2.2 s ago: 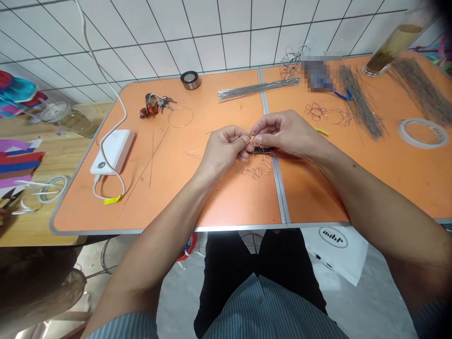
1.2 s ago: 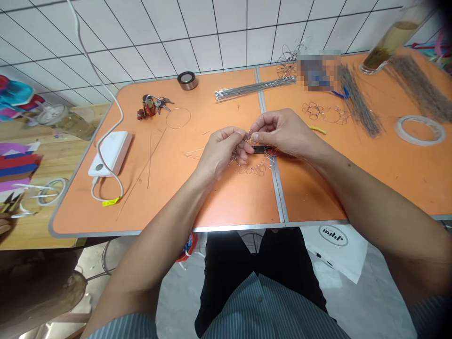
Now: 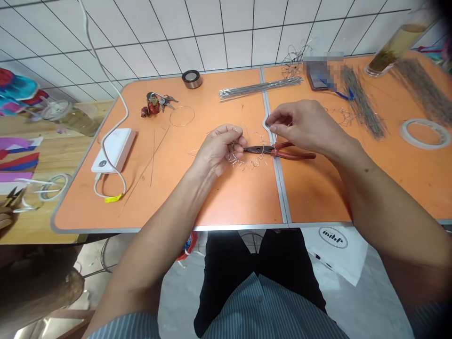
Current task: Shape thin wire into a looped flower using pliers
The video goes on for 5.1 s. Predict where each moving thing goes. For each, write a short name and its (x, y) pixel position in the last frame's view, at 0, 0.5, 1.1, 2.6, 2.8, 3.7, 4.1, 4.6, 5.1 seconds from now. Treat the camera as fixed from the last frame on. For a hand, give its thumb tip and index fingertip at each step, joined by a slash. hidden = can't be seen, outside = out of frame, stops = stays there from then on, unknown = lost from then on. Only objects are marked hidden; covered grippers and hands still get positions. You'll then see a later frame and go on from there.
looped thin wire flower: (249, 151) (243, 136) (242, 138) (240, 138) (240, 138) (240, 149) (240, 140) stops
yellow-handled pliers: (291, 129) (291, 129) (310, 130) (269, 145) (272, 123) (251, 146) (262, 132) (260, 140) (263, 139)
left hand: (245, 129)/(237, 134) (232, 117)/(227, 123) (229, 116)/(224, 124) (224, 108)/(220, 114) (224, 106)/(219, 115) (239, 126)/(240, 126) (232, 118)/(227, 121) stops
right hand: (266, 131)/(268, 128) (279, 152)/(281, 149) (312, 130)/(311, 119) (284, 129)/(282, 134) (295, 114)/(294, 114) (246, 147)/(257, 160) (256, 135)/(263, 153) (255, 142)/(258, 148) (255, 140)/(262, 141)

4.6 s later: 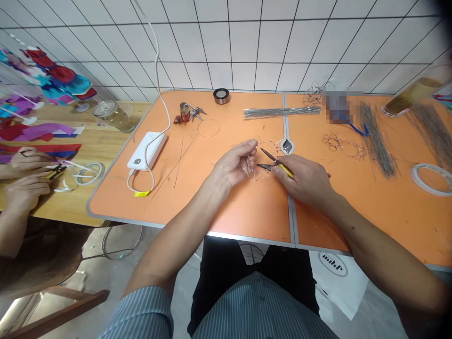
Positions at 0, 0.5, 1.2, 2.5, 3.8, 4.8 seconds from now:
looped thin wire flower: (263, 161) (264, 162) (260, 163) (268, 164) (270, 162) (281, 162)
yellow-handled pliers: (280, 165) (282, 164) (294, 162) (290, 165) (291, 154) (297, 152)
left hand: (257, 142)/(254, 144) (261, 142)/(256, 144) (265, 140)/(259, 143) (275, 138)/(268, 142) (269, 140)/(264, 143) (274, 148)/(270, 150)
right hand: (274, 166)/(275, 170) (275, 164)/(279, 164) (292, 158)/(291, 181) (287, 151)/(282, 174) (283, 160)/(288, 150) (287, 155)/(292, 145)

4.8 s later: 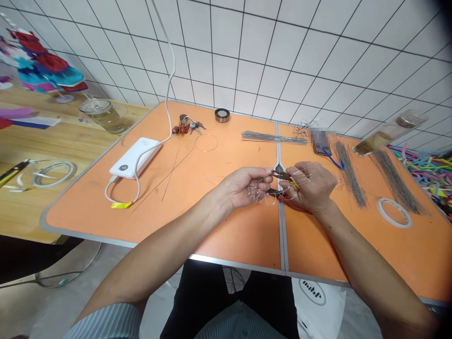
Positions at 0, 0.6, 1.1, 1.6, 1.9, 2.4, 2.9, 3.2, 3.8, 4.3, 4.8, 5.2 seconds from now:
looped thin wire flower: (277, 186) (282, 190) (282, 191) (282, 195) (284, 194) (281, 185) (281, 183) stops
left hand: (271, 173)/(268, 174) (271, 176)/(269, 175) (272, 177)/(269, 177) (274, 179)/(270, 181) (275, 176)/(269, 179) (276, 160)/(265, 165) (276, 160)/(268, 164) (277, 161)/(268, 164) (279, 161)/(268, 164) (279, 160)/(267, 164) (278, 161)/(268, 165) (275, 157)/(264, 162)
right hand: (281, 180)/(285, 171) (287, 175)/(288, 173) (287, 175)/(289, 174) (290, 174)/(293, 176) (288, 174)/(290, 173) (282, 176)/(285, 177) (278, 178)/(282, 179) (278, 178)/(281, 179) (279, 178)/(281, 179) (279, 178)/(282, 180) (279, 178)/(282, 181) (280, 177)/(281, 177)

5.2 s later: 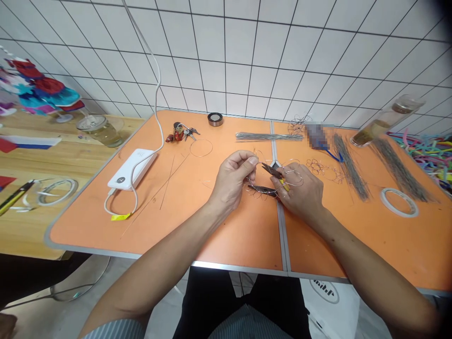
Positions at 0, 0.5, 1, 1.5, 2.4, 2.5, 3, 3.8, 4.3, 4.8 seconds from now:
looped thin wire flower: (273, 180) (277, 201) (279, 204) (274, 204) stops
yellow-handled pliers: (281, 179) (300, 174) (299, 178) (295, 178) (292, 179) (293, 179) (296, 178) stops
left hand: (264, 157)/(255, 163) (280, 184)/(271, 187) (277, 177)/(275, 186) (280, 190)/(273, 187) (277, 187)/(271, 187) (277, 187)/(270, 186) (278, 187)/(270, 186) (280, 186)/(272, 188) stops
right hand: (275, 176)/(277, 175) (283, 172)/(283, 179) (278, 179)/(283, 186) (276, 182)/(279, 187) (274, 180)/(278, 187) (274, 180)/(278, 187) (272, 181)/(278, 186) (275, 182)/(279, 188) (270, 182)/(278, 186) (271, 184)/(277, 186)

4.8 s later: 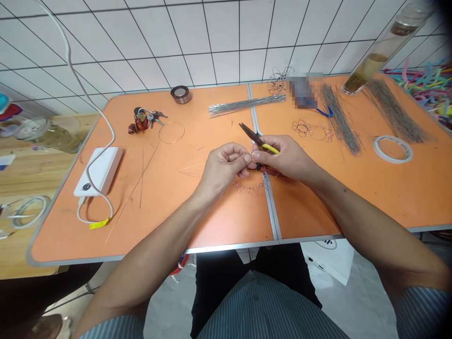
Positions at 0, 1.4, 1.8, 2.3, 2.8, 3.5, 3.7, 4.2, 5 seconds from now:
looped thin wire flower: (254, 176) (251, 172) (252, 173) (250, 174) (234, 161) (235, 162) (238, 162) (245, 160) (247, 164)
yellow-handled pliers: (263, 144) (263, 144) (263, 145) (261, 146) (268, 142) (235, 159) (235, 159) (235, 159) hidden
left hand: (258, 155)/(249, 159) (254, 152)/(254, 148) (253, 154)/(252, 148) (253, 155)/(251, 153) (231, 136)/(228, 130) (232, 135)/(232, 130) (232, 135)/(233, 130) (238, 141)/(239, 135) (237, 137)/(237, 147)
right hand: (247, 156)/(256, 158) (249, 153)/(255, 157) (249, 156)/(255, 158) (250, 165)/(255, 161) (260, 143)/(265, 149) (247, 148)/(247, 145) (242, 155)/(242, 151) (239, 152)/(246, 152) (237, 156)/(242, 150)

